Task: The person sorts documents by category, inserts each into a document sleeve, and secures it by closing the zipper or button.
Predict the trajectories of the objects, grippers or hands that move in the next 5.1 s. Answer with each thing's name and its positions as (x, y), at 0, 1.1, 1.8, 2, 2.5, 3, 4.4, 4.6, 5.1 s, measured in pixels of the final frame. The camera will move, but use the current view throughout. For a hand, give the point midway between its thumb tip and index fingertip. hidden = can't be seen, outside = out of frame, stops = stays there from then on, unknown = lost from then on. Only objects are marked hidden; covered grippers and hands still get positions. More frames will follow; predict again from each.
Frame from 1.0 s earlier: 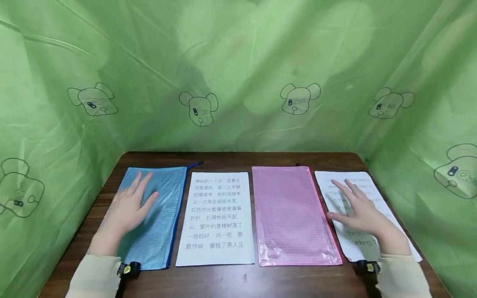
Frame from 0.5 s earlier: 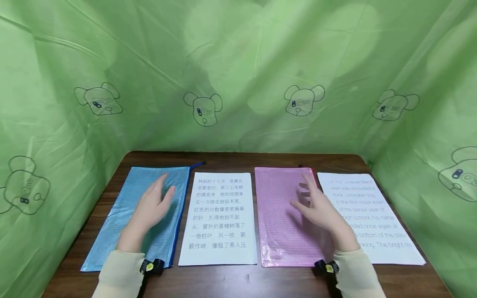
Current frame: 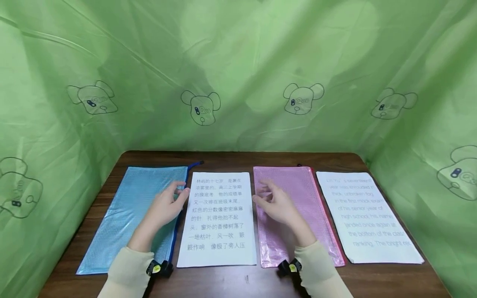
white document with Chinese text: (218, 217) (220, 216) (219, 204) (219, 200) (226, 194) (228, 196) (242, 193) stops
left hand: (184, 187) (195, 199) (193, 188) (191, 184) (193, 181) (192, 180) (176, 204) (175, 202) (179, 199)
right hand: (256, 190) (250, 203) (248, 199) (247, 197) (251, 186) (254, 185) (264, 187) stops

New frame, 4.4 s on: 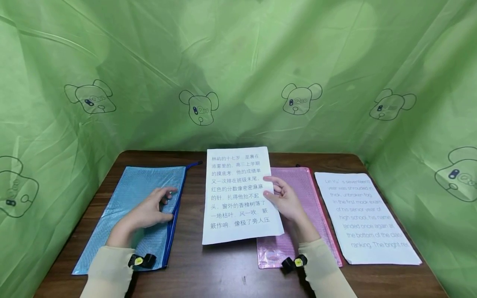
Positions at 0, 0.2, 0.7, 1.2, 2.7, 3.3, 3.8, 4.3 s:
white document with Chinese text: (240, 194) (240, 194) (242, 192) (244, 193) (241, 207) (246, 212) (241, 203) (232, 200)
blue mesh zipper sleeve: (137, 218) (137, 217) (141, 214) (152, 208) (172, 205) (173, 206) stops
left hand: (173, 204) (173, 202) (176, 199) (182, 193) (199, 194) (200, 196) (203, 198) (203, 198)
right hand: (263, 187) (263, 187) (264, 185) (266, 185) (265, 192) (269, 195) (264, 187) (258, 186)

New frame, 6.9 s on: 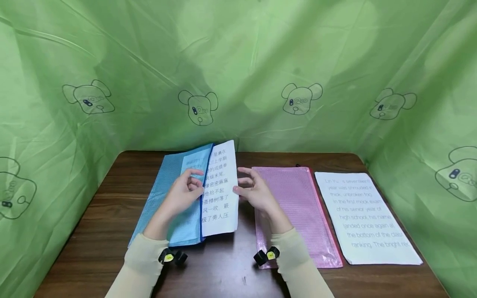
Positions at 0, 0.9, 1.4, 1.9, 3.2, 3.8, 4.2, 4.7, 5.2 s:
white document with Chinese text: (208, 192) (197, 198) (195, 199) (192, 202) (188, 211) (191, 213) stops
blue mesh zipper sleeve: (178, 197) (186, 198) (188, 199) (191, 201) (188, 211) (191, 213) stops
left hand: (201, 182) (209, 184) (211, 185) (214, 185) (216, 202) (219, 183) (215, 166) (218, 164) (224, 171)
right hand: (234, 179) (219, 186) (219, 186) (215, 190) (238, 183) (244, 176) (238, 169) stops

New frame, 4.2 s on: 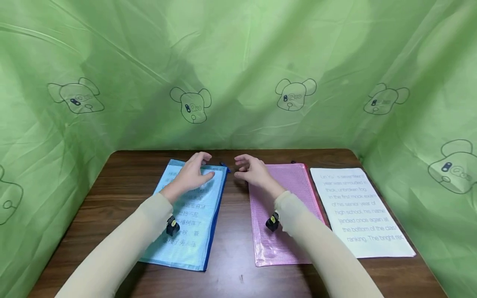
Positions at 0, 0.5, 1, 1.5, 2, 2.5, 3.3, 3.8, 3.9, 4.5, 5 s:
left hand: (210, 165) (213, 162) (219, 169) (218, 162) (218, 163) (215, 163) (212, 163) (210, 161) (210, 161) (206, 158) (200, 154)
right hand: (233, 167) (230, 169) (230, 168) (224, 163) (226, 166) (225, 167) (222, 172) (221, 177) (221, 177) (220, 183) (218, 186)

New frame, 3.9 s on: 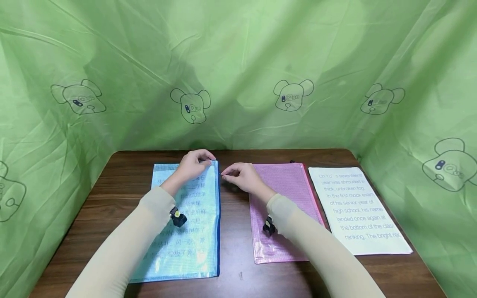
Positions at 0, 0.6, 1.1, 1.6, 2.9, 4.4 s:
white document with Chinese text: (182, 217) (181, 216) (181, 214) (182, 210) (177, 208) (164, 204)
blue mesh zipper sleeve: (182, 217) (181, 216) (181, 214) (182, 210) (177, 208) (164, 204)
left hand: (210, 161) (206, 157) (200, 154) (192, 149) (171, 145) (158, 141)
right hand: (221, 177) (220, 182) (218, 185) (219, 194) (221, 208) (226, 219)

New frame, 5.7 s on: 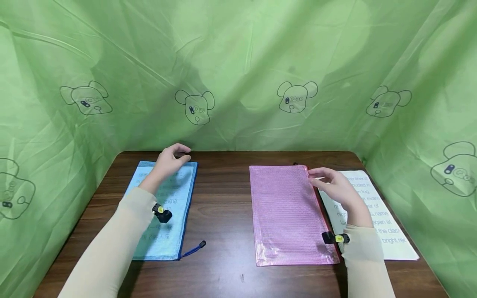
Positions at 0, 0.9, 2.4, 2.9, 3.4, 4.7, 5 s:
white document with English text: (362, 213) (362, 213) (362, 213) (361, 214) (360, 212) (334, 178) (333, 179)
left hand: (187, 154) (230, 173) (334, 215) (336, 217) (336, 214) (299, 184) (297, 185)
right hand: (309, 177) (334, 182) (384, 200) (383, 203) (381, 201) (359, 177) (358, 177)

